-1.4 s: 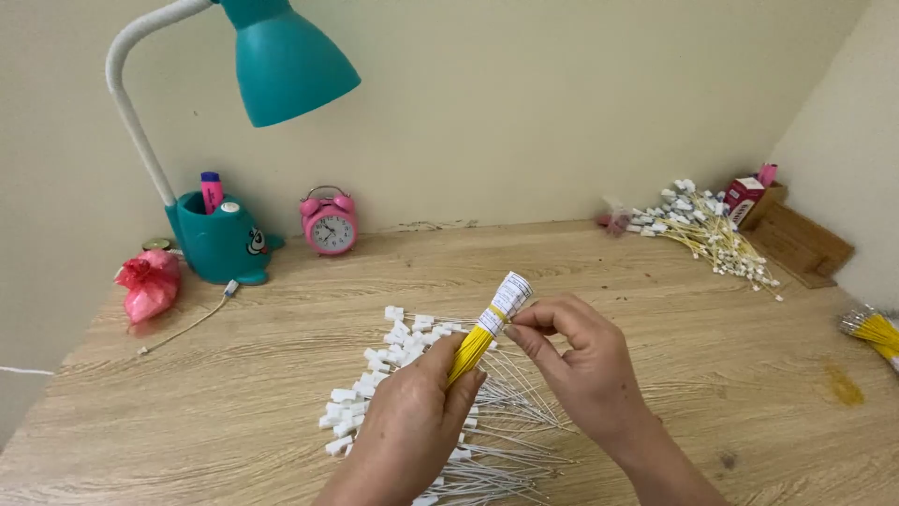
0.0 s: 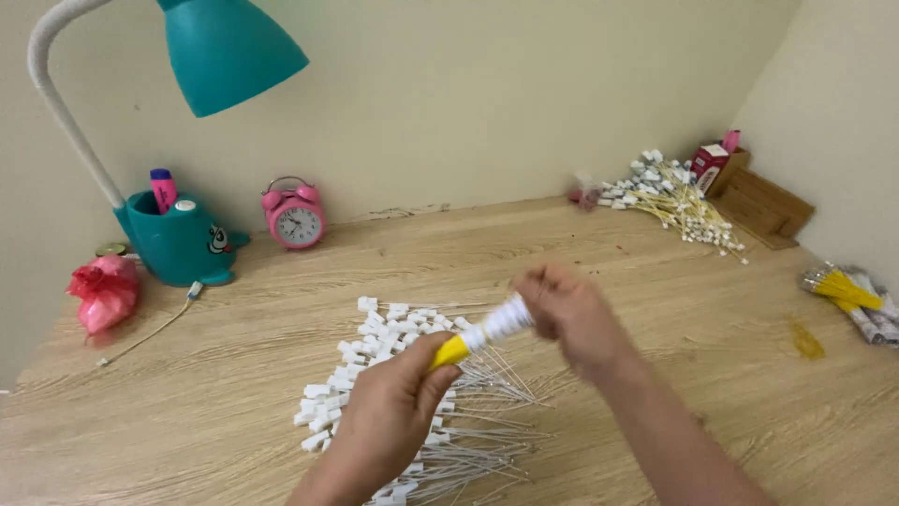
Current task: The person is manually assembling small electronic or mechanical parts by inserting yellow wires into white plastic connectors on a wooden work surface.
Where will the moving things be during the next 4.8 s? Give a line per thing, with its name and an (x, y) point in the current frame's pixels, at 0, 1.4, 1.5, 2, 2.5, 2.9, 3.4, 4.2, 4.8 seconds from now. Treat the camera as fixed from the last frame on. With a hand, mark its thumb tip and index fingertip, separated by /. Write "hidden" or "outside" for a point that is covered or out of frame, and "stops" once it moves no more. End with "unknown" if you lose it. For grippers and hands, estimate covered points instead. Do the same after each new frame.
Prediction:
large bundle of yellow wires: (452, 350) (477, 392) (458, 387) (436, 365) (463, 377) (487, 388) (508, 457) outside outside
thin rubber band: hidden (537, 308) (577, 316) hidden hidden hidden hidden hidden hidden
printed white paper wrapper: (499, 323) (523, 360) (495, 352) (473, 328) (495, 337) (517, 346) (553, 406) (650, 493) outside
left hand: (454, 375)/(456, 342) (471, 414)/(495, 418) (452, 399)/(487, 395) (440, 387)/(463, 378) unknown
right hand: (520, 282)/(513, 301) (554, 268)/(539, 288) (581, 249)/(570, 254) (679, 314)/(676, 326) (792, 321)/(783, 313) (517, 366)/(496, 337) (573, 412)/(529, 399) outside outside

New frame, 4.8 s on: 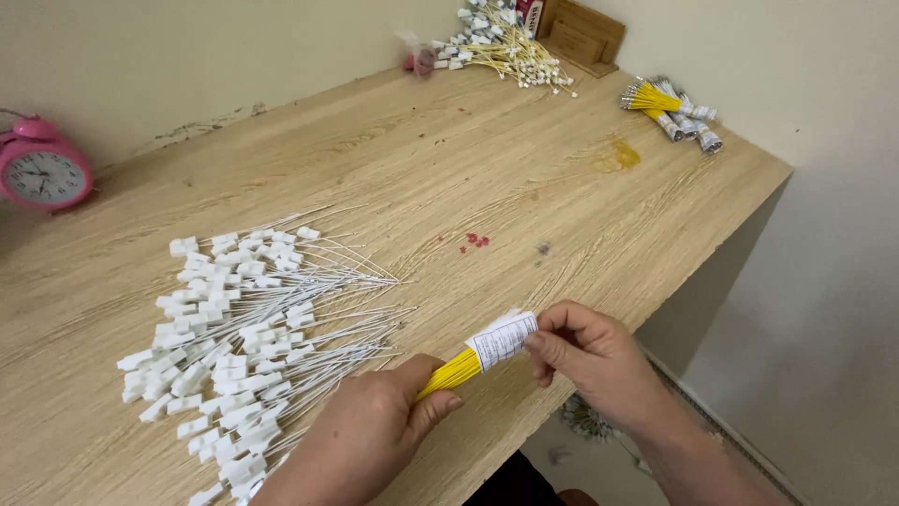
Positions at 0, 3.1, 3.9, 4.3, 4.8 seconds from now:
large bundle of yellow wires: (455, 371) (389, 332) (470, 187) (472, 186) (455, 197)
pile of white connectors with white wires: (232, 344) (232, 344) (258, 359) stops
left hand: (458, 401)/(439, 397) (387, 361)/(369, 339) (233, 251)/(218, 228) (214, 258)/(224, 252) (212, 294)/(223, 277)
right hand: (539, 339)/(533, 341) (382, 122)/(374, 129) (463, 202)/(479, 192) (464, 207)/(466, 179) (439, 191)/(443, 180)

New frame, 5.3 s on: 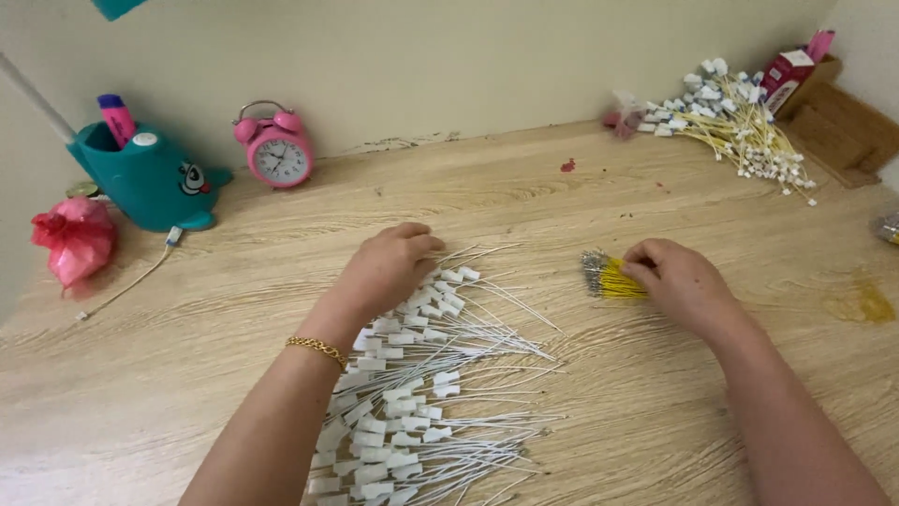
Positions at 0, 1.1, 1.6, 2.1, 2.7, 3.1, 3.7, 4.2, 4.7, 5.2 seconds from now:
pile of white connectors with white wires: (405, 382) (375, 396) stops
small bunch of yellow wires: hidden (488, 258) (422, 256) (411, 254) (415, 257) (418, 248) (427, 241) (425, 245) stops
left hand: (434, 264)/(441, 247) (407, 278)/(410, 249) (389, 290)/(394, 278) (392, 301)/(387, 286) (380, 262)/(382, 258) (385, 260)/(387, 261) (377, 262)/(375, 251) (373, 262)/(381, 252) (369, 261)/(380, 252) (365, 260)/(375, 252)
right hand: (623, 272)/(626, 266) (477, 271)/(473, 270) (412, 271)/(416, 272) (413, 266)/(415, 271) (405, 273)/(403, 275) (398, 264)/(397, 261) (415, 265)/(409, 259) stops

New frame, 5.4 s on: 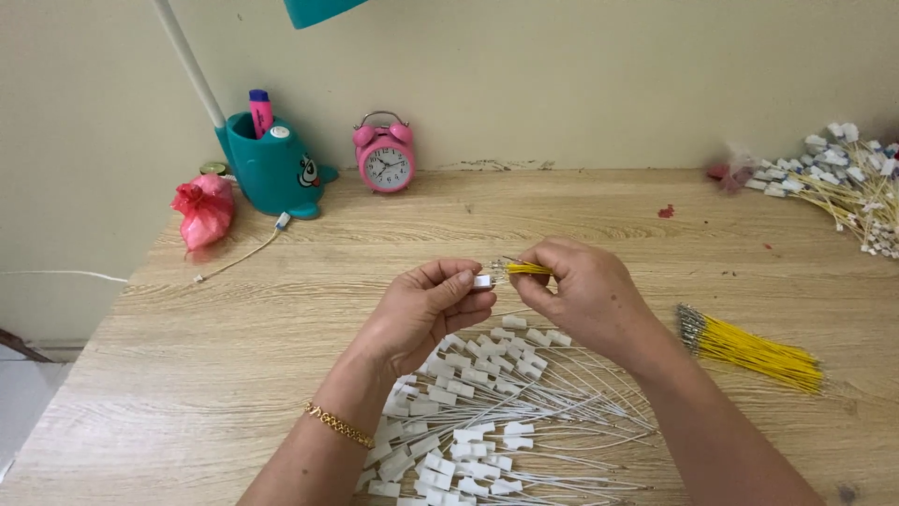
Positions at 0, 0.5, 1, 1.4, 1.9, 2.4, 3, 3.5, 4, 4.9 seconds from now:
small bunch of yellow wires: (527, 267) (536, 262) (528, 267) (521, 271) (526, 266) (517, 279) (521, 274) (520, 282) (515, 281) (511, 246)
white connector with wire: (482, 281) (478, 281) (479, 281) (481, 281) (481, 282) (484, 288) (483, 285) (484, 288) (484, 288) (447, 259)
left hand: (470, 273)/(478, 268) (465, 273)/(475, 268) (466, 272)/(477, 269) (467, 273)/(477, 269) (467, 274)/(476, 269) (474, 278)/(481, 276) (471, 277)/(476, 273) (476, 283)/(481, 280) (478, 283)/(482, 281) (439, 299)/(460, 297)
right hand: (518, 287)/(514, 277) (527, 279)/(523, 271) (523, 285)/(517, 277) (515, 285)/(510, 275) (518, 288)/(515, 284) (509, 292)/(508, 285) (512, 301)/(510, 298) (508, 299)/(513, 296) (504, 299)/(502, 294) (518, 249)/(517, 266)

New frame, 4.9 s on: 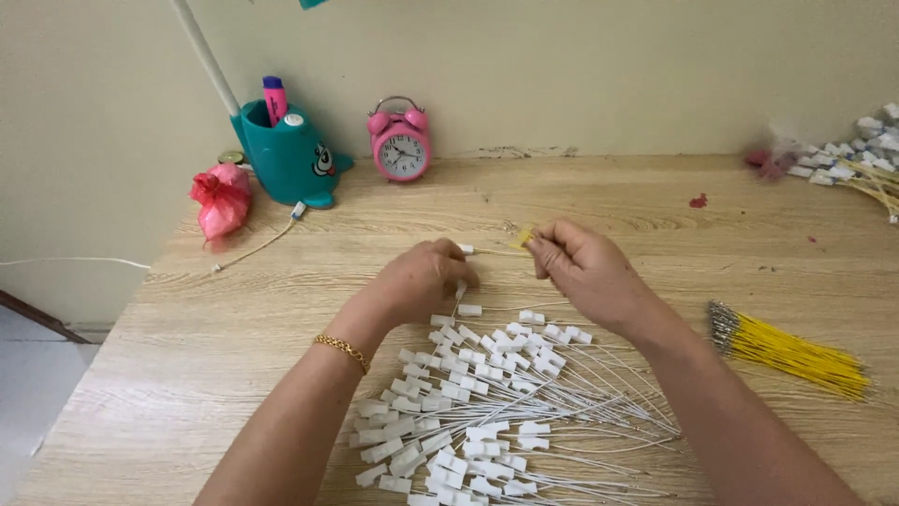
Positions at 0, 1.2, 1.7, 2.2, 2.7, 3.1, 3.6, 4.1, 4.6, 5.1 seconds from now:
small bunch of yellow wires: (527, 238) (527, 270) (520, 276) (525, 264) (533, 271) (527, 272) (516, 278) (588, 200) (562, 206) (512, 260)
white connector with wire: (461, 290) (479, 273) (486, 274) (480, 271) (475, 278) (479, 280) (485, 286) (469, 250) hidden hidden
white connector with wire: (469, 309) (469, 309) (469, 309) (469, 309) (469, 309) (469, 309) (469, 309) (469, 309) (472, 296) (474, 280)
left hand: (452, 292)/(474, 290) (482, 278)/(487, 271) (489, 277)/(493, 275) (478, 270)/(486, 275) (465, 270)/(476, 264) (471, 270)/(479, 267) (478, 277)/(484, 276) (473, 247)/(468, 239) (482, 310)/(478, 295) (483, 289)/(481, 276)
right hand: (534, 240)/(533, 259) (510, 284)/(509, 280) (500, 292)/(501, 292) (504, 289)/(506, 279) (515, 292)/(519, 292) (512, 288)/(514, 284) (501, 296)/(503, 291) (568, 208)/(559, 227) (562, 218)/(558, 228) (516, 271)/(514, 279)

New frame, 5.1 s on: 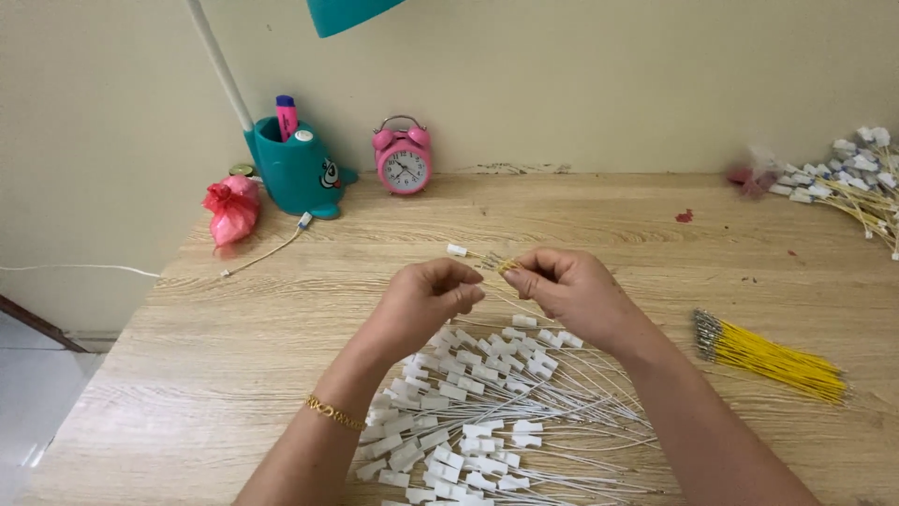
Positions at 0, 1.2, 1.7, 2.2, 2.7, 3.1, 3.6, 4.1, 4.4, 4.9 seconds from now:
small bunch of yellow wires: (508, 266) (527, 272) (529, 273) (526, 275) (521, 277) (584, 216) (583, 212) (523, 269) (503, 273) (517, 280)
white connector with wire: (473, 285) (477, 280) (475, 279) (476, 283) (488, 285) (474, 265) (446, 260) (442, 269) hidden hidden
white connector with wire: (441, 319) (441, 319) (441, 319) (441, 319) (441, 319) (441, 319) (441, 319) (440, 300) (470, 281) (483, 285)
left hand: (482, 293)/(480, 281) (466, 272)/(477, 266) (464, 267)/(479, 269) (465, 263)/(483, 276) (480, 267)/(492, 281) (479, 274)/(481, 262) (460, 273)/(464, 252) (440, 311)/(444, 298) (472, 293)/(478, 281) (480, 285)/(483, 280)
right hand: (513, 276)/(511, 284) (508, 288)/(511, 290) (511, 286)/(513, 287) (508, 289)/(510, 286) (504, 292)/(507, 287) (573, 221)/(563, 223) (579, 222)/(570, 224) (514, 284)/(508, 281) (504, 285)/(498, 285) (499, 296)/(495, 289)

